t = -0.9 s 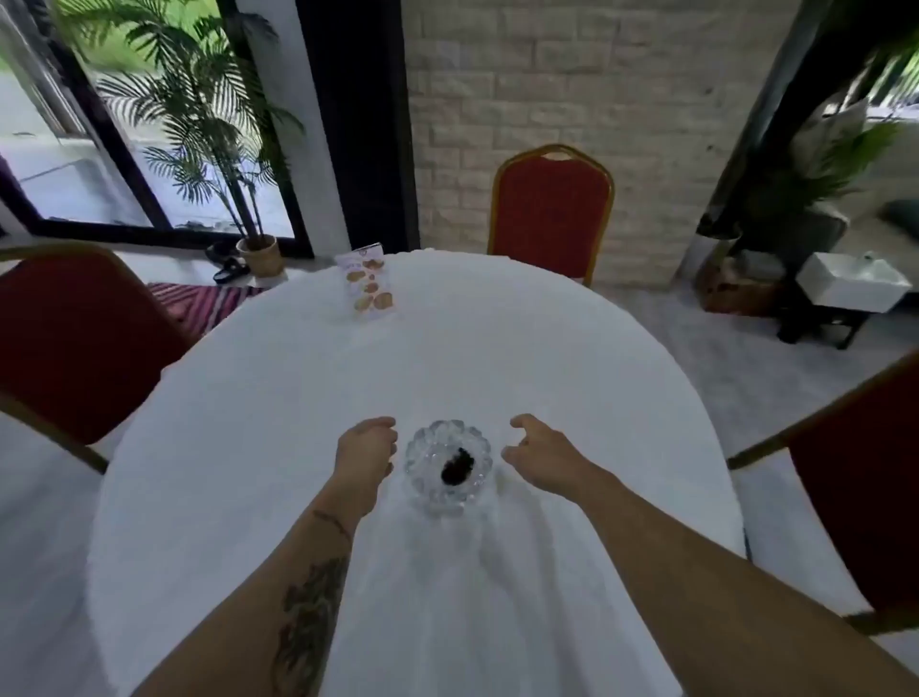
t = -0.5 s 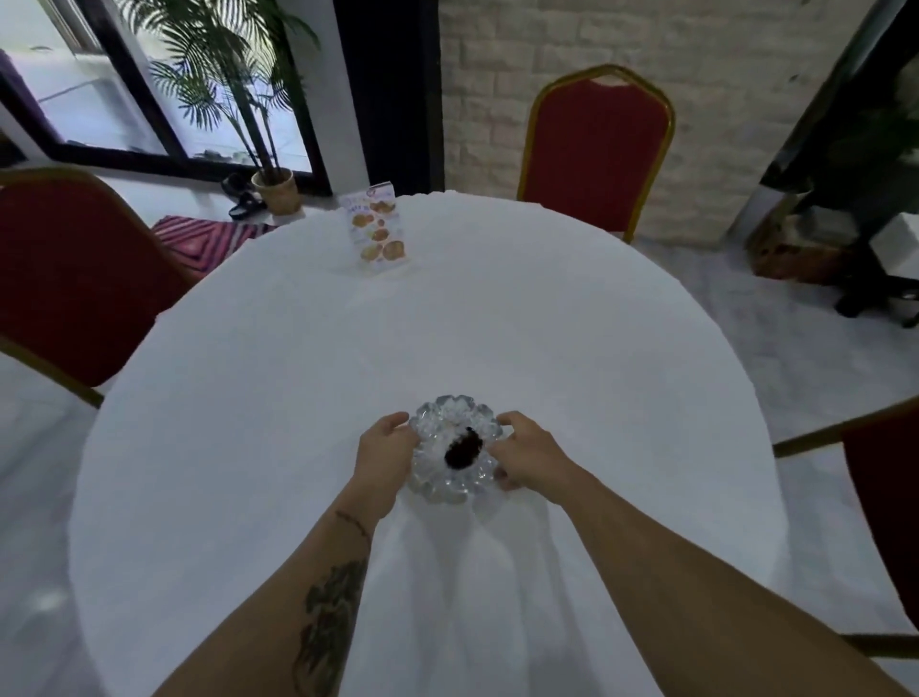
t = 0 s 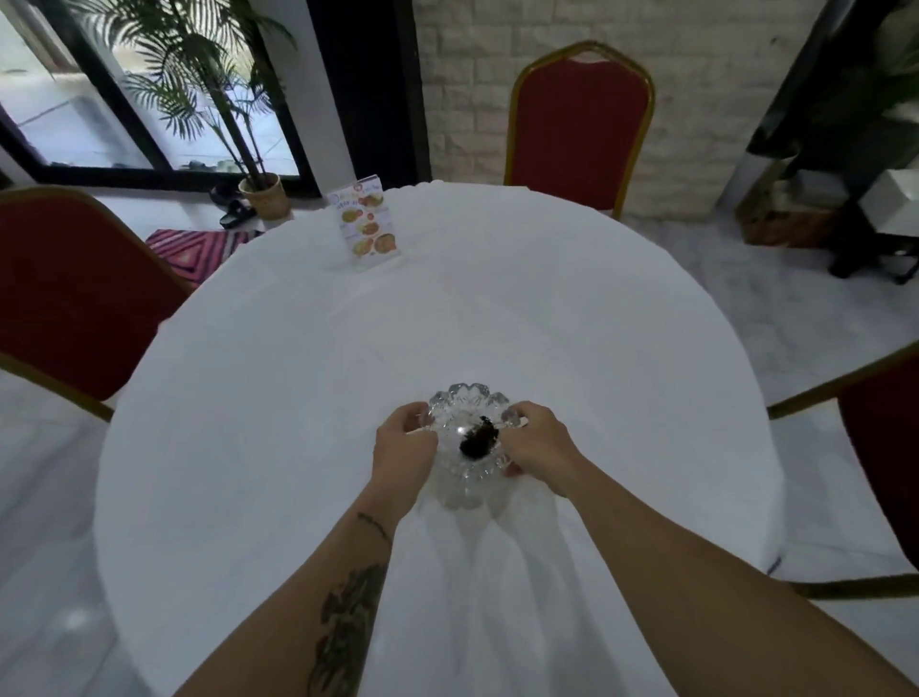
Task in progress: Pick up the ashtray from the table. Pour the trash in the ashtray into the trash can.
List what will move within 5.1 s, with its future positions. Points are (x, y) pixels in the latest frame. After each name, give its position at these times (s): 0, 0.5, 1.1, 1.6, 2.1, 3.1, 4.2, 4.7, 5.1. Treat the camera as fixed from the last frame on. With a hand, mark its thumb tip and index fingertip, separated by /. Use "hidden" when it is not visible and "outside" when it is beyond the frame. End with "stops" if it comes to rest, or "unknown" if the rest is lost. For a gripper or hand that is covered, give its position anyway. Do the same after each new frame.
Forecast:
clear scalloped glass ashtray: (468, 430) (591, 552) outside outside outside outside outside outside outside
dark clump of trash: (478, 438) (600, 570) outside outside outside hidden hidden hidden hidden
left hand: (428, 446)/(438, 415) (525, 544)/(538, 483) outside outside outside outside outside outside outside
right hand: (511, 438)/(502, 420) (651, 593)/(632, 549) outside outside outside outside outside outside outside

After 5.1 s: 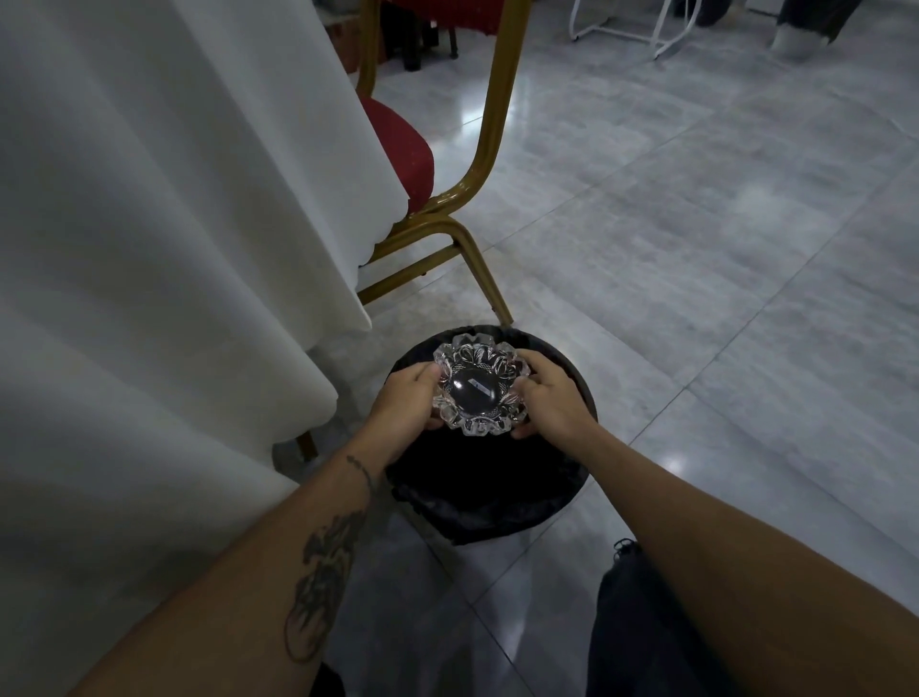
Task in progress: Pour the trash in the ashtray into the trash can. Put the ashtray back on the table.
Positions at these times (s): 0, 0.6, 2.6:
clear scalloped glass ashtray: (480, 384) (484, 323) hidden
left hand: (436, 361)/(450, 366) (412, 292)/(432, 315) unknown
right hand: (521, 381)/(507, 355) (549, 301)/(527, 279) unknown

